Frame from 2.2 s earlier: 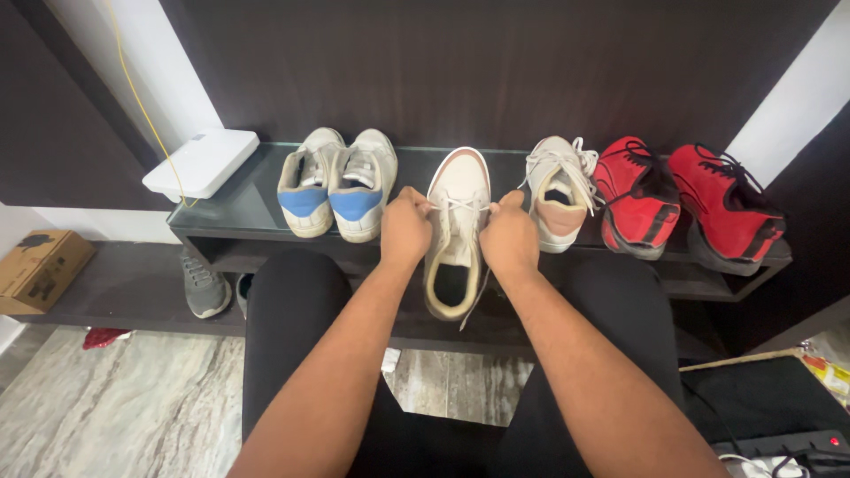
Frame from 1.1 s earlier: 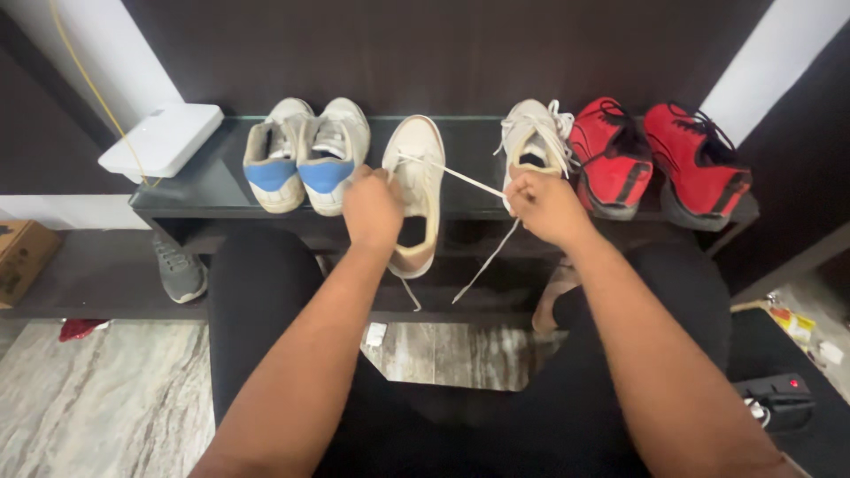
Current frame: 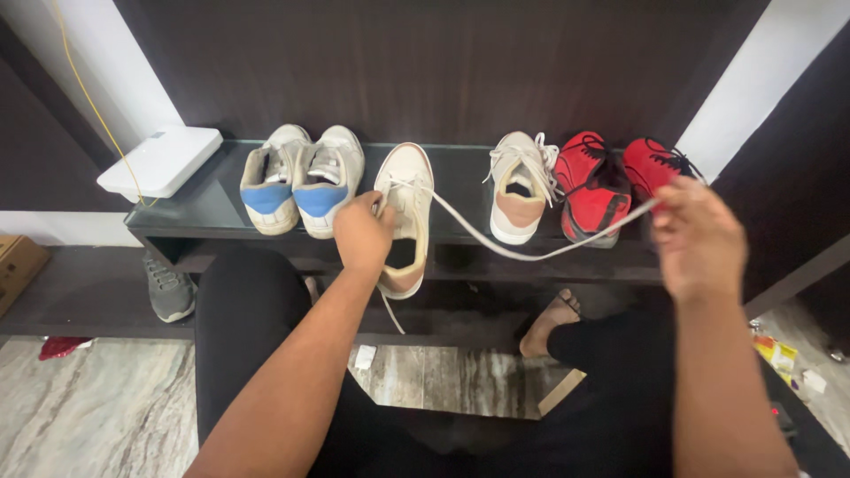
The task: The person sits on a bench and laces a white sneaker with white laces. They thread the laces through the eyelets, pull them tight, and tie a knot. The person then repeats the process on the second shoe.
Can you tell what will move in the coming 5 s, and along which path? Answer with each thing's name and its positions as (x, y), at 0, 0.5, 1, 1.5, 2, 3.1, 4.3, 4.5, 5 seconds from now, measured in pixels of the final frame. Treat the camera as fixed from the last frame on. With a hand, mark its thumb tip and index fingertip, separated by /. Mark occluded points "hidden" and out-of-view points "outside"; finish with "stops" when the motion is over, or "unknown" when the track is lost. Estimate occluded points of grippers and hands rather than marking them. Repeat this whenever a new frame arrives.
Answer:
white sneaker with tan heel: (404, 220) (414, 219) (415, 221) (416, 224) (415, 225) (412, 225) (422, 229) stops
white shoelace: (491, 246) (443, 239) (417, 192) stops
left hand: (390, 210)/(379, 194) (401, 218)/(393, 199) (407, 222)/(396, 203) (412, 224)/(400, 203) (200, 179)/(211, 176) (365, 175)/(368, 175) (399, 214)/(398, 205) (404, 215)/(405, 204) (404, 209)/(406, 197)
right hand: (694, 186)/(678, 179) (490, 196)/(483, 191) (429, 210)/(434, 206) (422, 224)/(424, 218) (426, 210)/(429, 206) (423, 214)/(425, 208) (418, 212)/(421, 208) stops

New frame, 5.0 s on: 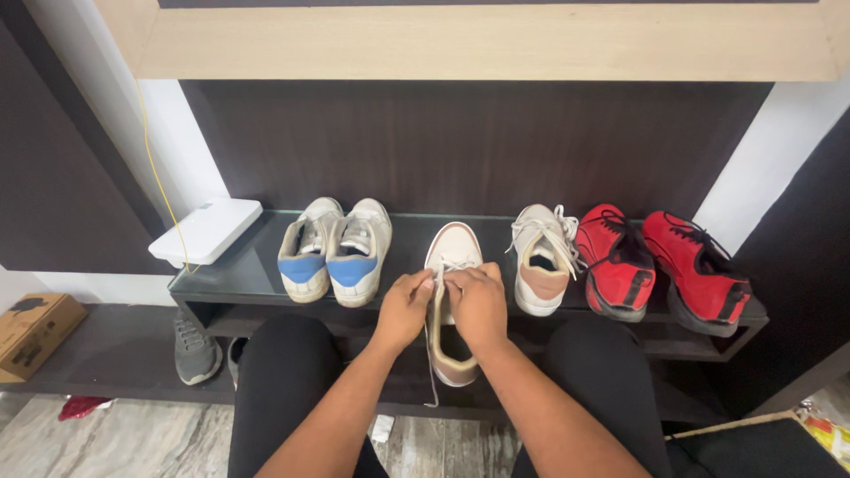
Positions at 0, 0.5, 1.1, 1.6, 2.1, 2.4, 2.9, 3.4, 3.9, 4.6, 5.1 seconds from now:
white sneaker with tan heel: (450, 303) (450, 307) (452, 308) (453, 307) (453, 305) (466, 297) (470, 301) stops
white shoelace: (442, 271) (446, 271) (422, 284) (446, 278) (448, 274) (435, 278) (451, 290) (459, 275) (453, 286) (452, 288) (454, 295)
left hand: (431, 282)/(432, 269) (433, 284)/(431, 282) (317, 260)/(317, 259) (433, 295)/(427, 285) (419, 299)/(421, 290) (345, 309)/(343, 307) (429, 323)/(427, 316) (450, 303)/(443, 303) (440, 313)/(430, 318) (442, 309)/(436, 296) (442, 313)/(441, 312)
right hand: (448, 282)/(446, 277) (449, 288)/(446, 278) (467, 285)/(480, 249) (469, 283)/(484, 251) (476, 286)/(486, 247) (489, 278)/(502, 246) (488, 281)/(494, 258) (488, 284)/(495, 262) (493, 282)/(498, 280) (487, 285)/(494, 272) (487, 288)/(494, 275)

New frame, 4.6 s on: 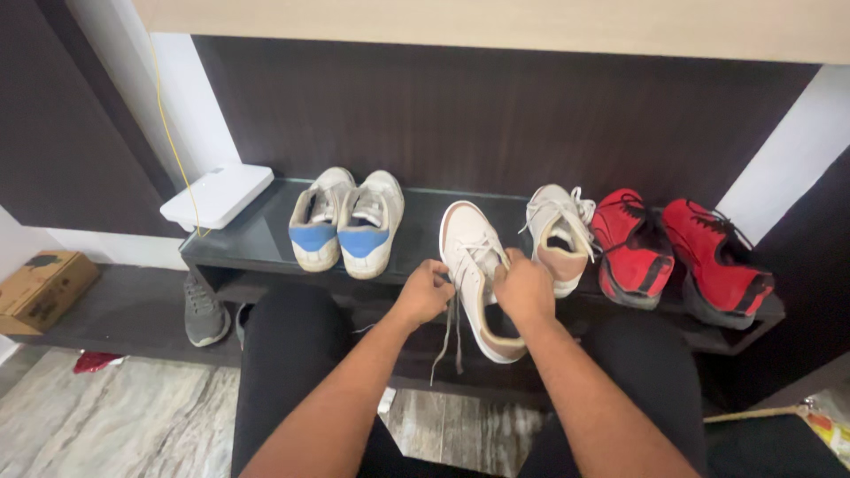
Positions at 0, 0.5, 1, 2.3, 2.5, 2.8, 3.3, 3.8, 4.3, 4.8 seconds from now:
white sneaker with tan heel: (478, 280) (480, 285) (479, 280) (480, 279) (481, 277) (486, 276) (491, 277) (482, 281) (468, 302) (466, 301)
white shoelace: (464, 268) (464, 275) (461, 261) (411, 257) (396, 260) (397, 263) (413, 294) (446, 284) (477, 272) (480, 266)
left hand: (452, 289)/(446, 275) (452, 292)/(450, 291) (440, 274)/(440, 282) (192, 260)/(187, 247) (141, 289)/(134, 281) (111, 303)/(102, 301) (217, 236)/(208, 235) (406, 245)/(405, 242) (469, 271)/(470, 268) (472, 270)/(473, 264)
right hand: (500, 267)/(508, 254) (499, 269)/(507, 257) (501, 269)/(507, 256) (506, 270)/(519, 256) (508, 268)/(521, 255) (514, 267)/(528, 253) (515, 272)/(528, 254) (503, 279)/(518, 260) (487, 281)/(487, 268) (489, 277)/(488, 269)

